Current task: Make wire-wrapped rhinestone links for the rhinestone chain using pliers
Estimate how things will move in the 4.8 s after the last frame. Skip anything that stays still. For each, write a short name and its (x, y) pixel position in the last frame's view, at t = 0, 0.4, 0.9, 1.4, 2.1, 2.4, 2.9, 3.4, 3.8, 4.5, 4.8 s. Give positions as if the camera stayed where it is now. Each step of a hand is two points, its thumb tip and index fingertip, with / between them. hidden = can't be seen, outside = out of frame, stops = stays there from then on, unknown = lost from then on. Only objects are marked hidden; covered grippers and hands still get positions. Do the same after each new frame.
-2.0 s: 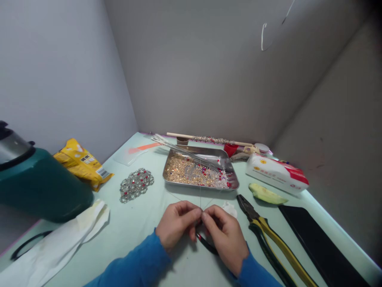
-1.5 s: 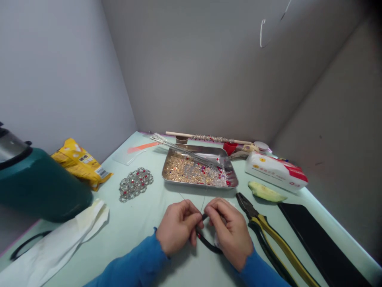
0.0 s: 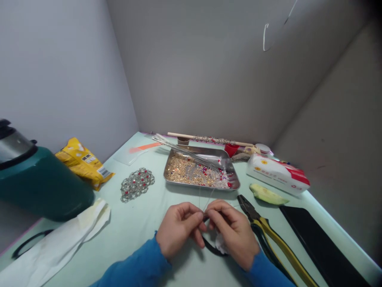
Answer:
thin silver wire link: (204, 214) (205, 214) (192, 201) (191, 204) (191, 201) (190, 201) (190, 202) (199, 210) (201, 210) stops
left hand: (207, 212)/(204, 219) (207, 213)/(203, 221) (194, 199)/(192, 208) (192, 201)/(190, 212) (190, 199)/(189, 211) (190, 199)/(189, 210) (190, 198)/(188, 209) (200, 209)/(197, 218) (204, 212)/(200, 223) (208, 214)/(201, 226) (207, 213)/(200, 226)
right hand: (210, 211)/(208, 217) (210, 209)/(209, 219) (211, 216)/(211, 219) (214, 173)/(214, 174) (207, 175)/(208, 172) (209, 173)/(209, 169) (200, 170)/(200, 167) (222, 172)/(220, 168) (223, 170)/(221, 171) (224, 172)/(224, 169) (225, 172)/(224, 169)

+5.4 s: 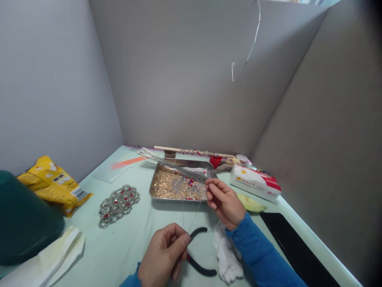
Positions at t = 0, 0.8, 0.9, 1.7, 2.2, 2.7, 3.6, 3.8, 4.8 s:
thin silver wire link: (190, 229) (193, 229) (192, 229) (190, 229) (181, 223) (183, 225) (184, 228) (183, 228) (181, 221)
small rhinestone: (207, 184) (213, 184) (213, 184) (194, 218) (182, 221) (184, 225) (185, 228) (185, 230) (181, 223)
left hand: (194, 232)/(187, 247) (193, 232)/(191, 244) (193, 233)/(194, 241) (191, 232)/(194, 236) (183, 222)/(182, 227) (183, 225)/(185, 229) (185, 229)/(186, 233) (184, 231)/(185, 237) (184, 223)/(181, 228)
right hand: (210, 184)/(207, 183) (216, 184)/(210, 180) (217, 184)/(210, 180) (194, 211)/(196, 218) (184, 221)/(181, 217) (185, 223)/(185, 219) (185, 223)/(188, 222) (185, 227)/(186, 224) (182, 216)/(184, 219)

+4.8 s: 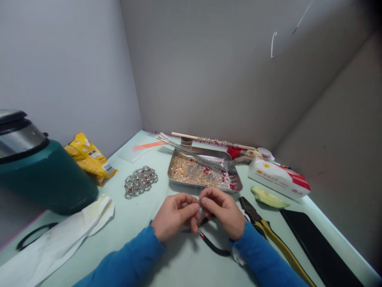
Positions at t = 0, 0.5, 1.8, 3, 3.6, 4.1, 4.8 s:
thin silver wire link: (199, 203) (200, 204) (203, 207) (194, 198) (190, 199) (193, 198) (197, 196)
small rhinestone: (199, 205) (200, 206) (203, 209) hidden (190, 203) (192, 200) (193, 198)
left hand: (203, 205)/(199, 209) (203, 207)/(202, 211) (205, 208)/(201, 213) (196, 196)/(195, 211) (192, 194)/(190, 209) (192, 193)/(195, 205) (198, 199)/(200, 194)
right hand: (201, 199)/(202, 202) (201, 201)/(203, 201) (205, 199)/(207, 200) (195, 198)/(193, 197) (192, 200)/(194, 196) (198, 198)/(199, 193) (202, 200)/(197, 195)

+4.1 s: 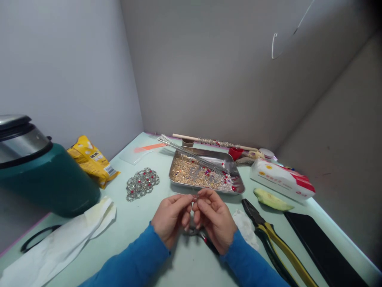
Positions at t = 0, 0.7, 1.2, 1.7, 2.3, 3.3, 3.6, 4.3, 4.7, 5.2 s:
thin silver wire link: (195, 200) (199, 198) (195, 198) (197, 200) (194, 198) (195, 199) (198, 205) (197, 201) (200, 205) (207, 215)
small rhinestone: (194, 203) (195, 201) (195, 200) (195, 200) (194, 200) (195, 202) (198, 210) hidden hidden hidden
left hand: (194, 195)/(197, 208) (199, 201)/(202, 196) (194, 194)/(199, 201) (199, 199)/(197, 202) (195, 195)/(195, 202) (196, 197)/(196, 202) (202, 203)/(200, 205) (197, 199)/(197, 205) (201, 204)/(199, 206) (208, 213)/(207, 218)
right hand: (199, 200)/(200, 195) (204, 203)/(199, 197) (200, 200)/(197, 210) (200, 199)/(199, 203) (197, 198)/(196, 206) (198, 197)/(200, 197) (201, 197)/(202, 204) (195, 203)/(197, 221) (249, 212)/(247, 217) (313, 253)/(337, 241)

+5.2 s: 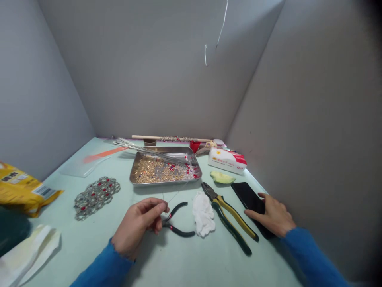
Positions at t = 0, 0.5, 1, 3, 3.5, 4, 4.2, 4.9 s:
thin silver wire link: (167, 206) (168, 208) (169, 210) (50, 179) outside (116, 181) (155, 182) (157, 189)
crumpled white tissue: (204, 214) (204, 214) (204, 214) (107, 233) (109, 256) (112, 286) (132, 257) (132, 257)
left hand: (167, 203)/(167, 209) (171, 207)/(170, 213) (171, 208)/(171, 214) (51, 181)/(55, 185) outside (120, 185)/(121, 187) (155, 180)/(154, 183) (158, 185)/(161, 190)
right hand: (247, 208)/(259, 195) (247, 205)/(256, 195) (223, 215)/(226, 200) (102, 256)/(99, 266) (67, 278)/outside (112, 269)/(109, 265) (158, 185)/(157, 195) (159, 190)/(159, 202)

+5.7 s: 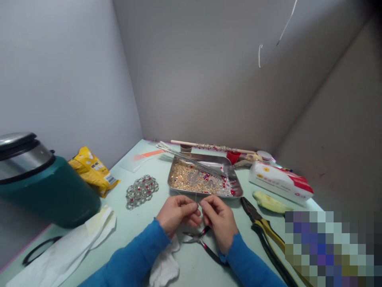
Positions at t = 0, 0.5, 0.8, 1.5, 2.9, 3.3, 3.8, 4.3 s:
left hand: (203, 204)/(198, 209) (197, 198)/(193, 202) (197, 198)/(197, 206) (197, 198)/(193, 202) (200, 202)/(201, 207) (197, 198)/(198, 202) (199, 201)/(198, 207) (200, 201)/(204, 199)
right hand: (200, 200)/(203, 208) (199, 200)/(198, 209) (196, 205)/(196, 218) (194, 210)/(191, 221) (204, 200)/(204, 206) (197, 205)/(198, 217) (198, 205)/(197, 222) (202, 203)/(199, 217)

